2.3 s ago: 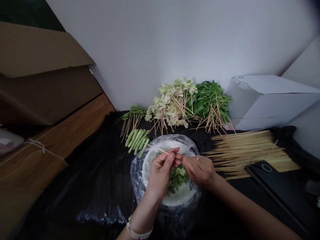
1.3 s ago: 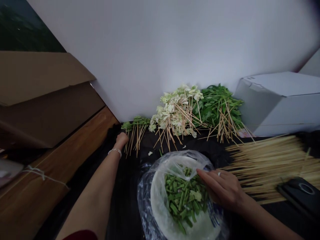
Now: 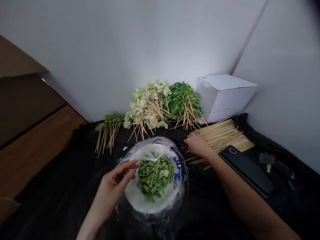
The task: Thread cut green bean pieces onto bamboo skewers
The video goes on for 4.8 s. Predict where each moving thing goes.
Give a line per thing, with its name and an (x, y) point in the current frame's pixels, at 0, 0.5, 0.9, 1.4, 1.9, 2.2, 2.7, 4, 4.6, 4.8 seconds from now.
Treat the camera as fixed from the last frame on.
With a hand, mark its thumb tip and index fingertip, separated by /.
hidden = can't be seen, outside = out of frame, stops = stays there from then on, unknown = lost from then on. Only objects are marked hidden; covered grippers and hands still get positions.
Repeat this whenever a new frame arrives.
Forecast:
bamboo skewer: hidden (188, 141) (177, 145) (174, 154) (171, 153) (169, 156) (170, 157) stops
left hand: (137, 171)/(138, 162) (153, 168)/(158, 164) (168, 182)/(171, 161) (145, 172)/(151, 168) (168, 179)/(172, 173) (154, 169)/(158, 165) (163, 186)/(163, 177) (148, 164)/(151, 160) stops
right hand: (190, 144)/(188, 145) (186, 141)/(185, 142) (174, 147)/(171, 149) (170, 157)/(170, 159) (171, 155)/(164, 154) (170, 157)/(162, 156) (170, 159)/(162, 156) (169, 161)/(159, 157) stops

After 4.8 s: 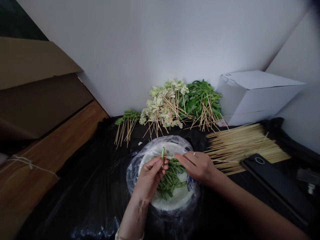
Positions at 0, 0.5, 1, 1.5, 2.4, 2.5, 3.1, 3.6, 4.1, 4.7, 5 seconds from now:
cut green bean piece: (163, 155) (165, 155) (174, 158) (178, 152) (177, 155) (177, 154) (174, 160) (174, 159) (177, 155) (175, 158) (174, 158)
cut green bean piece: hidden hidden hidden hidden hidden hidden (164, 160) (160, 158) (157, 157) (161, 158) (163, 158)
left hand: (164, 160)/(166, 157) (167, 161)/(168, 159) (172, 167)/(174, 163) (157, 158)/(162, 156) (161, 159)/(164, 154) (161, 159)/(164, 156) (163, 164)/(161, 158) (162, 161)/(157, 154) (158, 160)/(157, 156) (162, 161)/(161, 158) (164, 164)/(162, 157)
right hand: (182, 161)/(175, 155) (181, 162)/(176, 156) (180, 164)/(176, 160) (184, 155)/(181, 154) (184, 156)/(179, 154) (183, 156)/(179, 154) (182, 161)/(177, 158) (182, 162)/(176, 158) (183, 159)/(178, 155) (182, 162)/(175, 158) (182, 162)/(175, 158)

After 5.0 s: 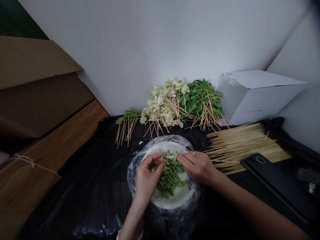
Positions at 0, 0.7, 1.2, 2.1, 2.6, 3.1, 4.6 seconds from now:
bamboo skewer: (186, 159) (183, 163) (187, 156) (187, 157) (186, 158) (186, 159) (190, 152)
cut green bean piece: (175, 157) (174, 160) (177, 155) (177, 157) (176, 157) (175, 158) (181, 150)
cut green bean piece: (164, 157) (171, 160) (174, 156) (175, 157) (173, 158) (173, 159) (179, 150)
cut green bean piece: hidden hidden hidden (165, 157) (163, 155) (166, 157) (173, 149)
left hand: (165, 163)/(163, 156) (171, 166)/(169, 161) (164, 162)/(170, 159) (165, 162)/(163, 158) (165, 161)/(164, 156) (164, 161)/(165, 155) (158, 162)/(158, 161)
right hand: (183, 161)/(176, 157) (180, 166)/(175, 162) (184, 158)/(178, 156) (184, 159)/(178, 157) (183, 160)/(177, 157) (183, 161)/(177, 158) (190, 154)/(182, 152)

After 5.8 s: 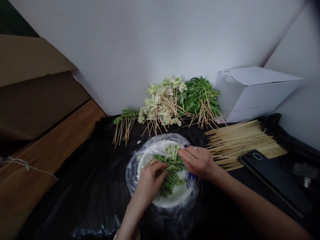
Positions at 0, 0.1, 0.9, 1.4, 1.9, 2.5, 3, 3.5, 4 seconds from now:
bamboo skewer: (186, 153) (186, 152) (181, 155) (179, 157) (179, 158) (181, 154) (182, 154) (181, 155) (184, 152)
cut green bean piece: (177, 152) (177, 152) (171, 155) (169, 157) (169, 158) (171, 154) (172, 154) (171, 155) (173, 151)
cut green bean piece: (174, 152) (174, 152) (169, 155) (167, 157) (166, 158) (169, 155) (169, 155) (168, 155) (171, 151)
cut green bean piece: (169, 151) (169, 151) (163, 155) (161, 157) (161, 158) (166, 155) (167, 155) (166, 155) (168, 152)
cut green bean piece: hidden (168, 163) (153, 153) (155, 154) (157, 157) (164, 153) (165, 153) (164, 154) (166, 150)
left hand: (167, 172)/(171, 168) (166, 168)/(168, 164) (156, 159)/(153, 154) (159, 161)/(155, 156) (157, 160)/(156, 158) (160, 161)/(160, 159) (161, 164)/(163, 164) (161, 165)/(164, 165) (153, 158)/(154, 153)
right hand: (185, 155)/(178, 152) (186, 155)/(178, 152) (181, 159)/(175, 153) (180, 161)/(172, 155) (179, 162)/(172, 157) (181, 159)/(174, 153) (182, 157)/(174, 152) (182, 158)/(174, 153) (185, 155)/(176, 150)

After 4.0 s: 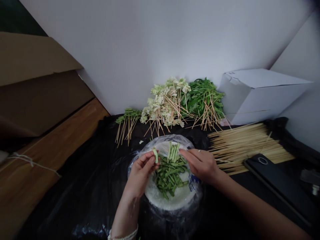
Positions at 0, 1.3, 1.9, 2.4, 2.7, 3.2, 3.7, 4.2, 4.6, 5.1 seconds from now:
bamboo skewer: (187, 153) (183, 158) (184, 158) (184, 158) (183, 159) (189, 152) (187, 153) (186, 155) (184, 157) (184, 158)
cut green bean piece: (177, 153) (172, 158) (173, 158) (173, 158) (172, 160) (178, 151) (176, 153) (176, 153) (174, 157) (173, 158)
cut green bean piece: (174, 153) (170, 158) (170, 158) (170, 158) (170, 160) (175, 151) (174, 153) (173, 154) (171, 157) (171, 158)
cut green bean piece: (172, 153) (168, 158) (168, 158) (168, 158) (167, 159) (173, 151) (171, 153) (171, 154) (169, 157) (168, 158)
cut green bean piece: (170, 151) (165, 156) (165, 157) (165, 157) (165, 158) (171, 149) (169, 152) (169, 153) (166, 156) (166, 157)
cut green bean piece: (155, 155) (158, 157) (159, 155) (158, 155) (162, 156) (168, 149) (166, 151) (166, 152) (164, 156) (163, 157)
cut green bean piece: hidden hidden hidden hidden hidden hidden hidden (154, 153) (160, 152) (161, 155)
left hand: (157, 158)/(157, 154) (161, 161)/(161, 155) (160, 160)/(160, 154) (160, 160)/(159, 155) (164, 162)/(163, 157) (160, 159)/(163, 158) (160, 165)/(164, 162) (154, 157)/(156, 153) (161, 156)/(161, 152) (161, 158)/(161, 155)
right hand: (189, 156)/(180, 152) (183, 161)/(175, 156) (184, 162)/(176, 157) (184, 161)/(176, 157) (182, 165)/(176, 158) (187, 157)/(179, 151) (188, 157)/(178, 152) (189, 158)/(179, 153) (186, 160)/(177, 156) (185, 162)/(176, 156)

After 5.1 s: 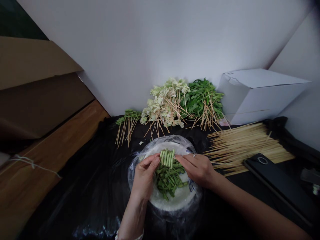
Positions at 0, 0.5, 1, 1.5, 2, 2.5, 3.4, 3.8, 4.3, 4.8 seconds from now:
bamboo skewer: (182, 159) (182, 160) (157, 152) (151, 153) (118, 142) (114, 126) (121, 128) stops
bamboo skewer: hidden hidden hidden hidden hidden hidden hidden hidden (210, 143) (204, 146)
cut green bean piece: (173, 159) (175, 161) (149, 150) (147, 150) hidden hidden hidden hidden hidden hidden
cut green bean piece: (170, 159) (172, 161) (147, 150) (144, 150) hidden hidden hidden hidden hidden hidden
cut green bean piece: (168, 159) (170, 161) (144, 150) (141, 150) hidden hidden hidden hidden hidden hidden
cut green bean piece: (166, 157) (168, 159) (142, 149) (138, 148) hidden hidden hidden hidden hidden hidden
cut green bean piece: (163, 157) (166, 159) (140, 148) (135, 147) hidden hidden hidden hidden hidden hidden
cut green bean piece: (161, 155) (164, 157) (137, 148) (132, 146) hidden hidden hidden hidden hidden hidden
left hand: (160, 158)/(161, 156) (164, 160)/(164, 158) (133, 149)/(134, 148) (171, 159)/(176, 159) (123, 143)/(127, 143) (114, 129)/(117, 129) unknown
right hand: (184, 163)/(175, 157) (183, 166)/(175, 159) (186, 157)/(179, 154) (183, 163)/(176, 159) (181, 164)/(175, 157) (187, 154)/(181, 147) (213, 140)/(211, 143) (216, 146)/(213, 148) (208, 142)/(206, 145) (206, 148)/(203, 150)

